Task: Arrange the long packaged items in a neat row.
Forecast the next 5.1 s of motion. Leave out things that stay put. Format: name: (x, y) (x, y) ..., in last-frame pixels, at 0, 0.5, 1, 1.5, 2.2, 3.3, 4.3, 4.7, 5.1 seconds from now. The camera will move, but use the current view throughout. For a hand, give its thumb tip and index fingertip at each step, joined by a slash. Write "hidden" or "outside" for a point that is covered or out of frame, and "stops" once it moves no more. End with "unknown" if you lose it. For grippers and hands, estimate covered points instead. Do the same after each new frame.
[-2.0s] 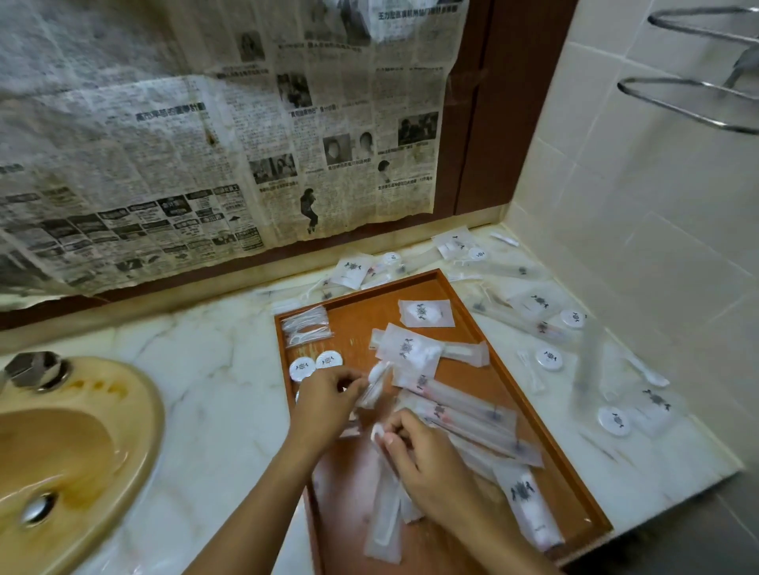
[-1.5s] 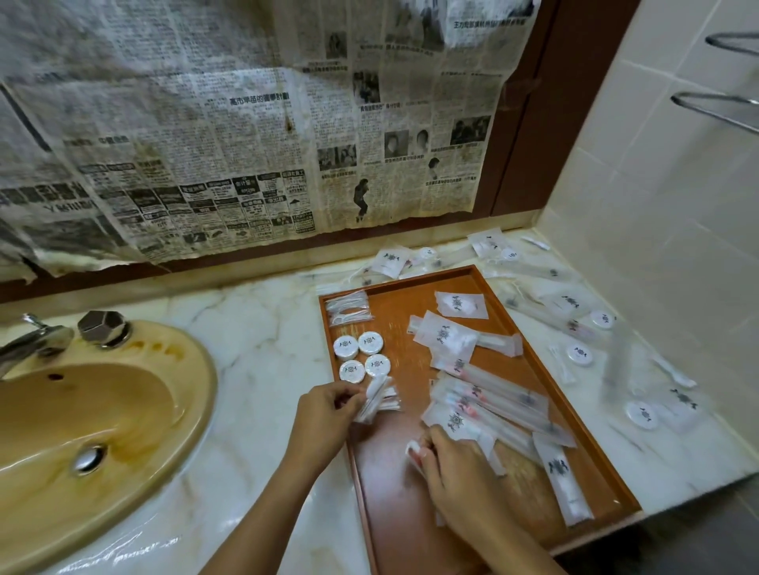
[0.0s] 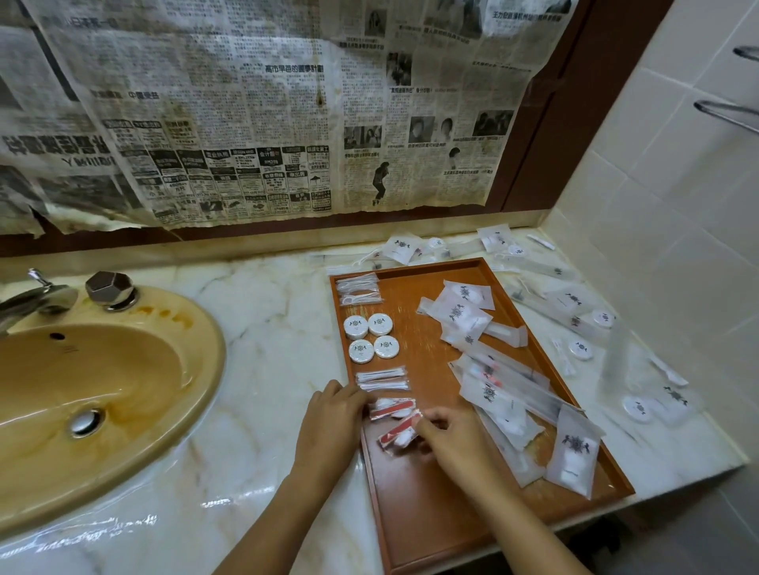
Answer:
flat white sachet with logo: (492, 397) (492, 397) (492, 397) (492, 397) (504, 390) (451, 491) (450, 573) (452, 563) (452, 563)
left hand: (362, 402)/(376, 398) (376, 416)/(389, 411) (384, 421)/(386, 413) (403, 409)/(410, 399) (464, 387)/(474, 370) (403, 492)/(407, 485) (367, 545)/(413, 523) (401, 476)/(438, 461) (518, 424)/(533, 417)
right hand: (416, 418)/(409, 424) (408, 421)/(411, 424) (404, 423)/(410, 422) (455, 414)/(456, 405) (526, 425)/(506, 392) (468, 479)/(466, 474) (485, 512)/(459, 515) (514, 479)/(496, 474) (606, 452)/(602, 462)

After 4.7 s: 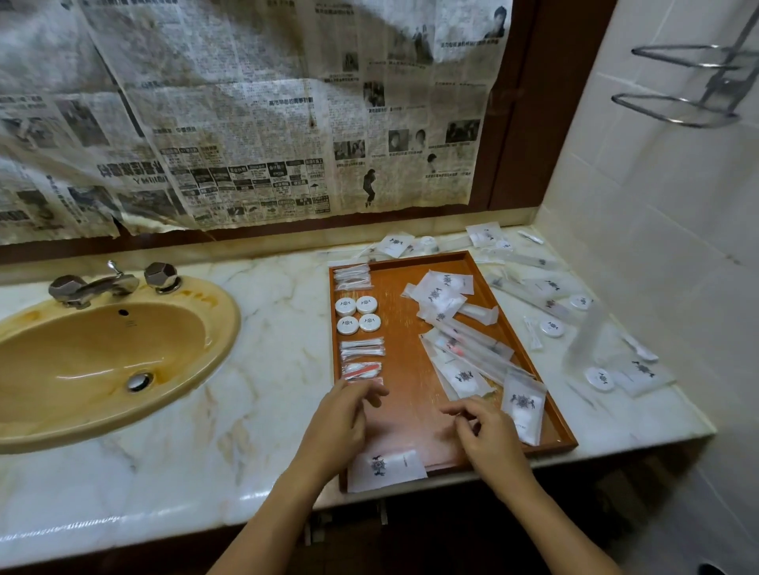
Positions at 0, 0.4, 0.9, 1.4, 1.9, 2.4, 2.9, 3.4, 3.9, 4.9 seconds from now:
flat white sachet with logo: (523, 407) (520, 406) (516, 409) (513, 409) (452, 367) (379, 406) (380, 443) (379, 448) stops
flat white sachet with logo: (464, 377) (464, 377) (464, 377) (464, 377) (464, 377) (464, 377) (464, 377) (464, 377) (464, 377) (487, 385)
left hand: (357, 404)/(387, 393) (465, 373)/(480, 368) (506, 371)/(505, 361) (507, 368)/(513, 364) (425, 341)/(431, 343) (358, 377)/(358, 386) (350, 420)/(351, 418) (354, 425)/(358, 427) (354, 411)/(358, 412) (488, 397)/(484, 380)
right hand: (460, 420)/(441, 412) (549, 403)/(546, 412) (548, 416)/(548, 428) (535, 415)/(534, 425) (463, 375)/(463, 373) (402, 389)/(387, 387) (394, 416)/(390, 418) (400, 417)/(395, 414) (413, 401)/(408, 399) (506, 393)/(495, 378)

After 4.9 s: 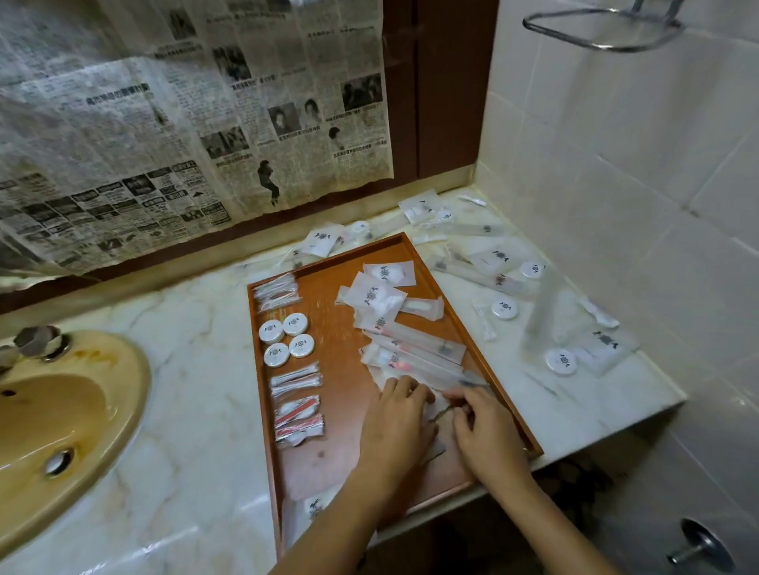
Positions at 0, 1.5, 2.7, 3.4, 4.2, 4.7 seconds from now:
flat white sachet with logo: (434, 405) (332, 444) (331, 487) (341, 499) stops
left hand: (437, 418)/(432, 396) (291, 458)/(290, 462) (264, 510)/(285, 491) (261, 468)/(280, 451) (335, 301)/(340, 290) (352, 292)/(350, 273)
right hand: (457, 408)/(443, 393) (360, 432)/(343, 431) (367, 469)/(336, 468) (366, 439)/(337, 436) (408, 297)/(408, 289) (405, 296)/(405, 290)

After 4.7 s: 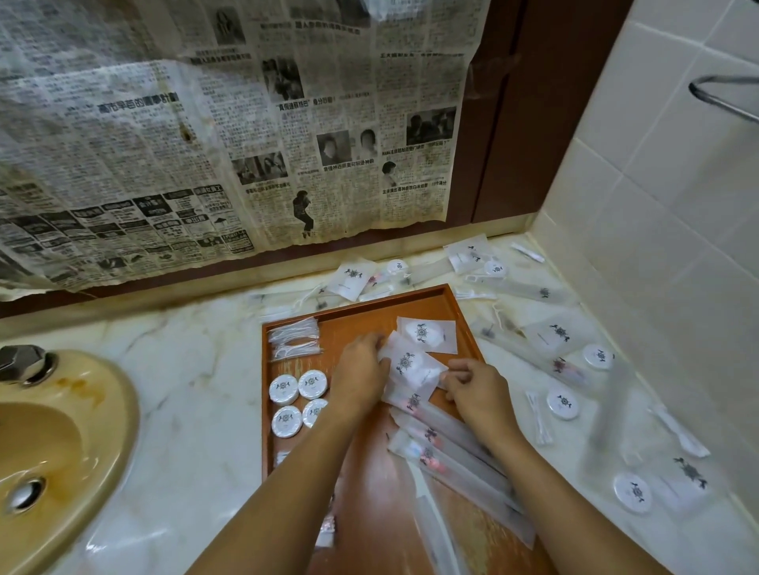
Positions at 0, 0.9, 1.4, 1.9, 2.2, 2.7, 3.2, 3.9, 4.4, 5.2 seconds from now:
flat white sachet with logo: (410, 365) (399, 368) (359, 446) (336, 543) outside outside outside outside outside outside
left hand: (384, 356)/(383, 330) (365, 357)/(371, 360) (318, 447)/(321, 455) (283, 559)/(283, 532) outside/(279, 566) outside outside outside outside (340, 425)/(356, 416)
right hand: (447, 373)/(447, 363) (434, 358)/(433, 349) (393, 444)/(392, 442) (372, 539)/(367, 528) outside/(359, 547) outside outside outside/(348, 566) outside (428, 404)/(414, 399)

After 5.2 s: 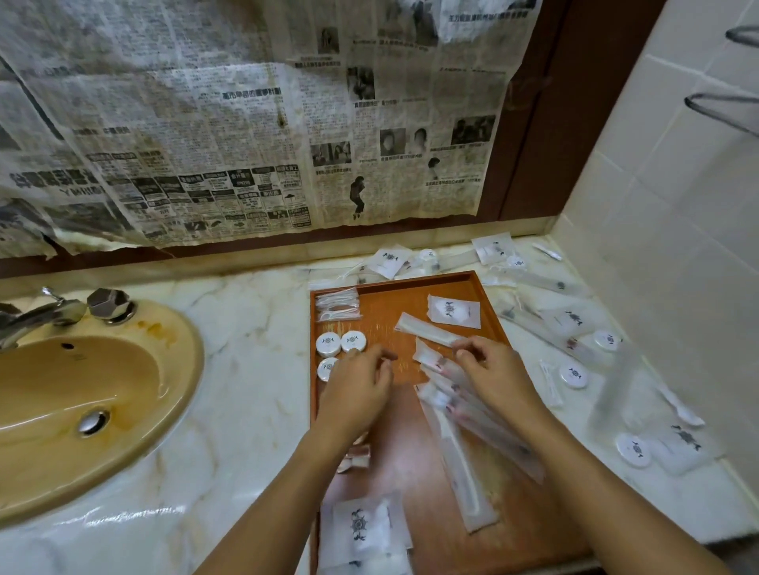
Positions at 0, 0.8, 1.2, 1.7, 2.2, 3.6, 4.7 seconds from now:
flat white sachet with logo: (454, 312) (456, 310) (456, 309) (460, 301) (407, 336) (368, 496) (364, 499)
left hand: (387, 358)/(398, 356) (433, 306)/(439, 301) (427, 308)/(440, 301) (444, 282)/(444, 280) (388, 331)/(387, 329) (318, 502)/(336, 499) (307, 490)/(332, 472)
right hand: (461, 350)/(448, 346) (476, 313)/(482, 303) (472, 309)/(480, 300) (465, 312)/(464, 300) (430, 344)/(422, 338) (411, 499)/(381, 478) (423, 476)/(395, 465)

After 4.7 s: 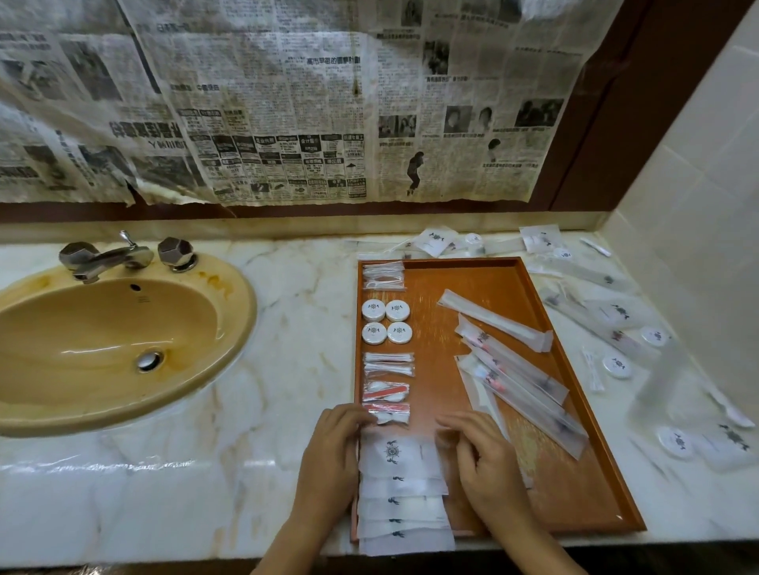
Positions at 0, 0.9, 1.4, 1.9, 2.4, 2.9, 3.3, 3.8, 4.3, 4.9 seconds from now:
long packaged white comb: (496, 320) (492, 312) (492, 296) (490, 272) (484, 247) (486, 278) (491, 297) (504, 284) stops
long packaged toothbrush kit: (512, 359) (512, 359) (512, 359) (512, 359) (512, 359) (512, 359) (512, 359) (501, 357) (520, 311) (501, 270)
left hand: (353, 431)/(377, 418) (447, 307)/(457, 296) (453, 290)/(455, 290) (437, 277)/(436, 279) (430, 257)/(436, 251) (436, 294)/(443, 291) (434, 327)/(442, 317) (467, 327)/(459, 333) (483, 265)/(488, 270) (453, 281)/(457, 282)
right hand: (461, 435)/(436, 421) (513, 334)/(512, 320) (526, 306)/(516, 304) (527, 280)/(524, 274) (519, 260)/(516, 255) (513, 298)/(507, 292) (516, 339)/(511, 325) (501, 352)/(497, 337) (500, 283)/(499, 289) (545, 264)/(538, 264)

